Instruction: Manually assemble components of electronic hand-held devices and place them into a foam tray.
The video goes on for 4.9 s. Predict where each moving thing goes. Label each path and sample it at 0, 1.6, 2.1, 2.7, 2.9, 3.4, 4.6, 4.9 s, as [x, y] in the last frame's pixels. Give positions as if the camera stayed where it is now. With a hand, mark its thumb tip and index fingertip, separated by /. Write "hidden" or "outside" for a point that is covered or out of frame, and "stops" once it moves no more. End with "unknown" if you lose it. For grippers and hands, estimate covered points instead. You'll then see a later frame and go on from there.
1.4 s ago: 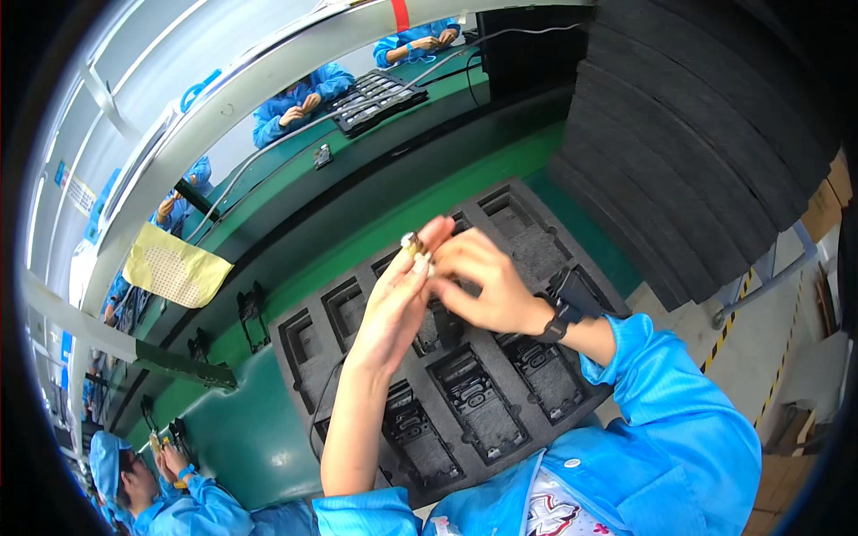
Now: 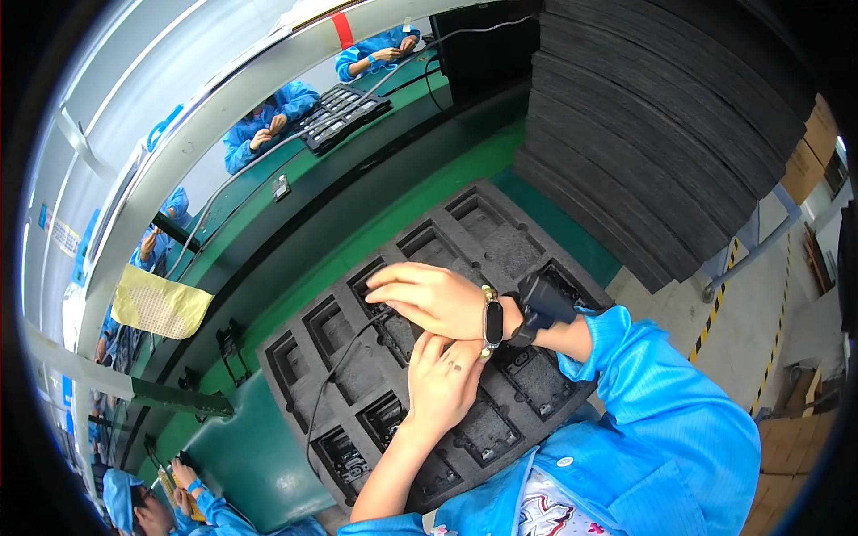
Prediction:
left hand: [480, 358]/[482, 346] [402, 357]/[404, 347] [370, 325]/[373, 321] [354, 336]/[344, 303] [309, 340]/[308, 320] [364, 487]/[217, 329] unknown
right hand: [393, 310]/[371, 294] [411, 316]/[427, 296] [397, 342]/[389, 314] [373, 376]/[359, 343] [369, 399]/[348, 370] [388, 436]/[360, 425] [400, 530]/[386, 492] [325, 367]/[338, 410]

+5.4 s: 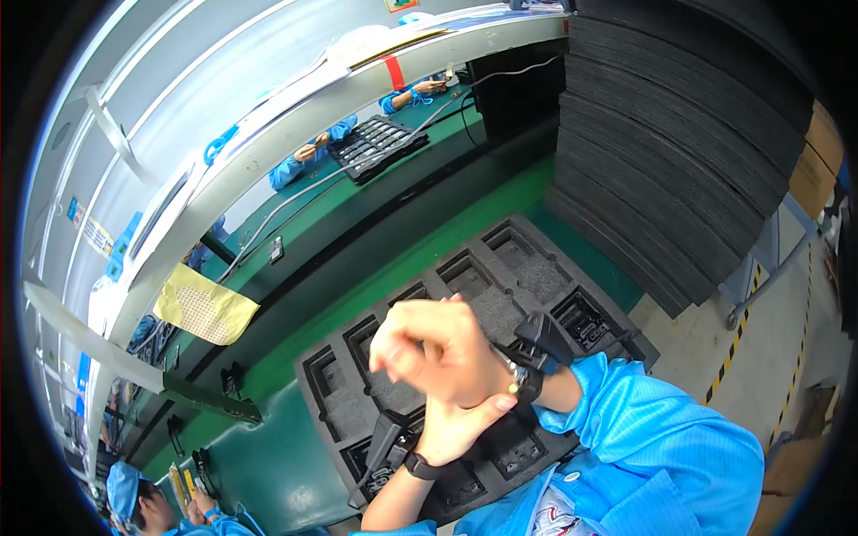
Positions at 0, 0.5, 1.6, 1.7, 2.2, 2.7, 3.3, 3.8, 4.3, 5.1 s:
black plastic device housing: [419, 322] [419, 322] [419, 322] [419, 322] [417, 326] [405, 297] [394, 269] [399, 278] [397, 282] [395, 285]
black plastic device housing: [365, 465] [365, 465] [365, 465] [365, 465] [365, 465] hidden hidden [359, 312] [356, 314] [347, 324]
left hand: [509, 397]/[458, 331] [505, 429]/[492, 384] outside outside [385, 497]/[358, 471] [400, 307]/[397, 313] [336, 332]/[333, 310] [323, 326]/[349, 297] [346, 325]/[355, 300] [343, 324]/[356, 310]
right hand: [384, 343]/[389, 356] [380, 437]/[386, 425] [455, 335]/[441, 307] [457, 330]/[445, 310] [443, 299]/[440, 291] [432, 329]/[413, 321] [392, 302]/[382, 291] [422, 303]/[408, 273] [427, 272]/[411, 274] [419, 277]/[395, 288]

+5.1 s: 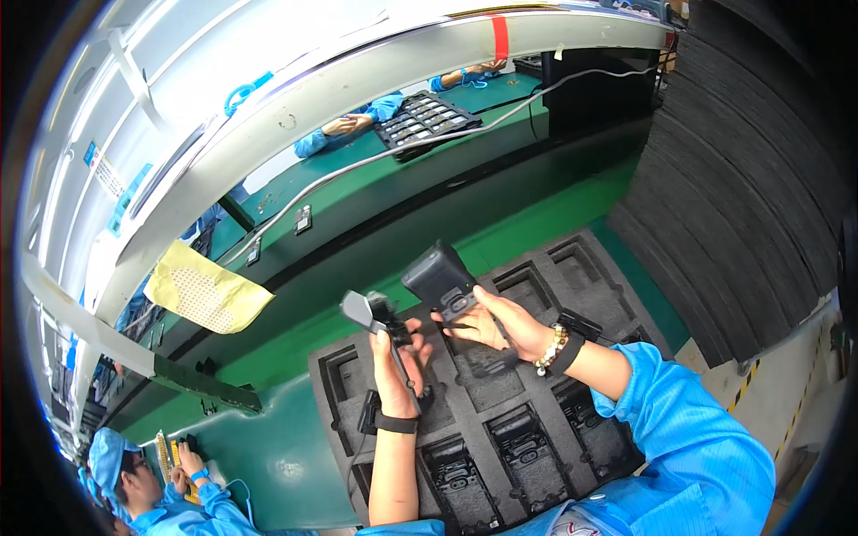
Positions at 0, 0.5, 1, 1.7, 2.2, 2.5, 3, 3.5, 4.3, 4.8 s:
black plastic device housing: [456, 301] [458, 294] [489, 267] [451, 323] [463, 259] [456, 229] [449, 248] [443, 244] stops
black plastic device housing: [386, 338] [401, 321] [401, 324] [398, 346] [374, 307] [315, 284] [325, 315] [314, 316] stops
black plastic device housing: [456, 480] [456, 480] [456, 480] [456, 480] [456, 480] [456, 480] [456, 480] [456, 480] [464, 479] [383, 434]
black plastic device housing: hidden hidden hidden hidden hidden hidden hidden hidden [644, 374] [689, 314]
left hand: [377, 331]/[393, 314] [388, 325]/[390, 317] [368, 329]/[386, 307] [425, 390]/[380, 317] [377, 331]/[371, 299] [302, 277]/[287, 269] [310, 316]/[294, 310] [425, 500]/[401, 464] [437, 470]/[423, 450] [368, 445]/[346, 399]
right hand: [478, 290]/[445, 296] [480, 280]/[459, 289] [488, 280]/[458, 282] [470, 371]/[454, 295] [474, 266]/[448, 269] [451, 207]/[445, 227] [458, 244]/[455, 240] [575, 335]/[561, 301] [663, 358]/[666, 354] [692, 291]/[684, 271]

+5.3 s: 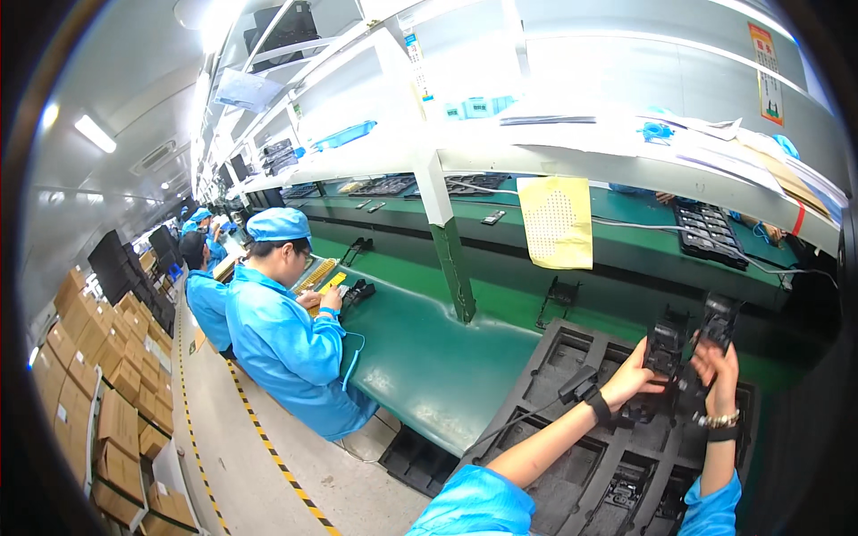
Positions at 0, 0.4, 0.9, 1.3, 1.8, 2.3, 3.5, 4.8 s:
black plastic device housing: [660, 359] [630, 362] [624, 384] [635, 377] stops
black plastic device housing: [711, 346] [700, 373] [692, 373] [693, 381] [688, 376] stops
left hand: [654, 375]/[658, 333] [636, 365]/[623, 327] [635, 370]/[619, 355] [622, 466]/[651, 437] [586, 504]/[614, 512] [572, 520]/[577, 520] [580, 521]/[600, 522] [654, 522]/[652, 528]
right hand: [713, 347]/[711, 329] [705, 377]/[702, 362] [698, 379]/[696, 362] [698, 385]/[697, 367] [692, 381]/[691, 363] stops

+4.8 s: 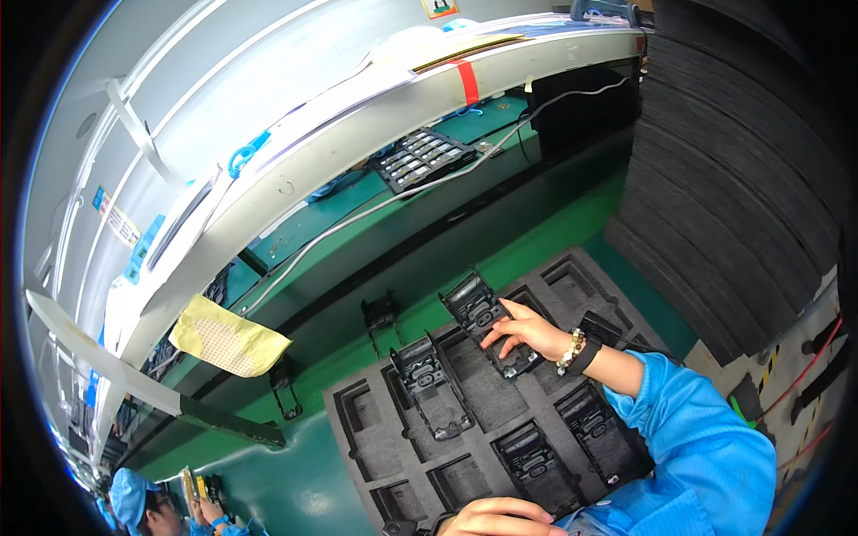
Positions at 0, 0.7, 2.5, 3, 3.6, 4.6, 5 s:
black plastic device housing: [430, 385] [430, 385] [417, 367] [409, 368] [426, 367] [410, 368] [433, 377]
black plastic device housing: [488, 322] [488, 320] [478, 320] [475, 324] [470, 343] [466, 326] [466, 322]
left hand: outside outside [406, 373]/[424, 348] [376, 370]/[417, 342] [454, 377]/[409, 346] [409, 367]/[386, 354] [425, 374]/[394, 360]
right hand: [494, 324]/[479, 308] [495, 323]/[480, 309] [501, 305]/[476, 319] [496, 313]/[476, 313] [483, 380]/[471, 323] [490, 319]/[464, 321] [490, 312]/[466, 319]

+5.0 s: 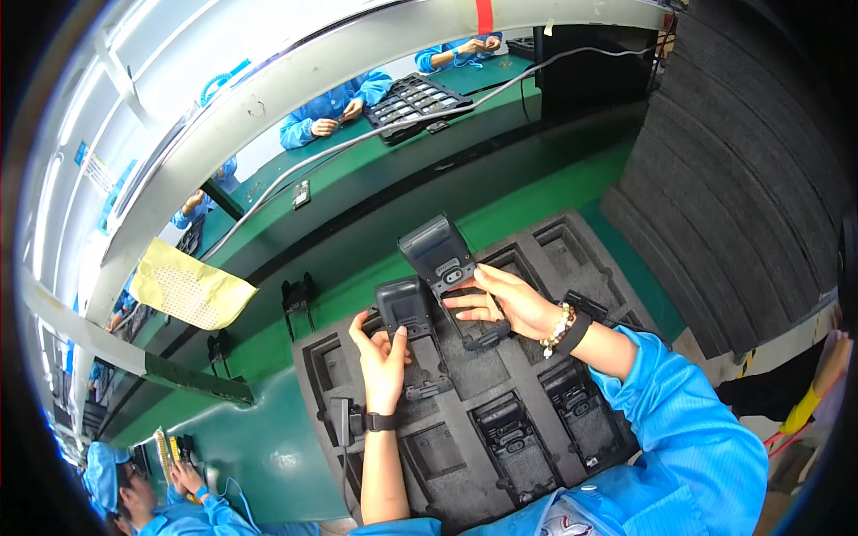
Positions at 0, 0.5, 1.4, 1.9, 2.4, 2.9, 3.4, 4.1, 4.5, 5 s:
black plastic device housing: [412, 335] [410, 337] [410, 337] [410, 337] [410, 337] [421, 334] [416, 337] [411, 303] [417, 320] [385, 302]
black plastic device housing: [452, 277] [457, 273] [456, 277] [454, 278] [459, 275] [457, 278] [458, 271] [481, 257] [484, 263] [477, 269]
left hand: [403, 332]/[370, 315] outside outside outside [355, 367]/[325, 330] [390, 306]/[384, 280] [413, 329]/[393, 357] [392, 317]/[400, 319] [402, 317]/[404, 329] [377, 319]/[366, 314]
right hand: [480, 270]/[452, 275] [485, 266]/[460, 272] [487, 266]/[462, 271] [485, 266]/[462, 272] [485, 266]/[462, 271] [482, 269]/[459, 272] [484, 267]/[462, 264] [495, 290]/[464, 276] [487, 302]/[459, 274] [481, 310]/[451, 272]

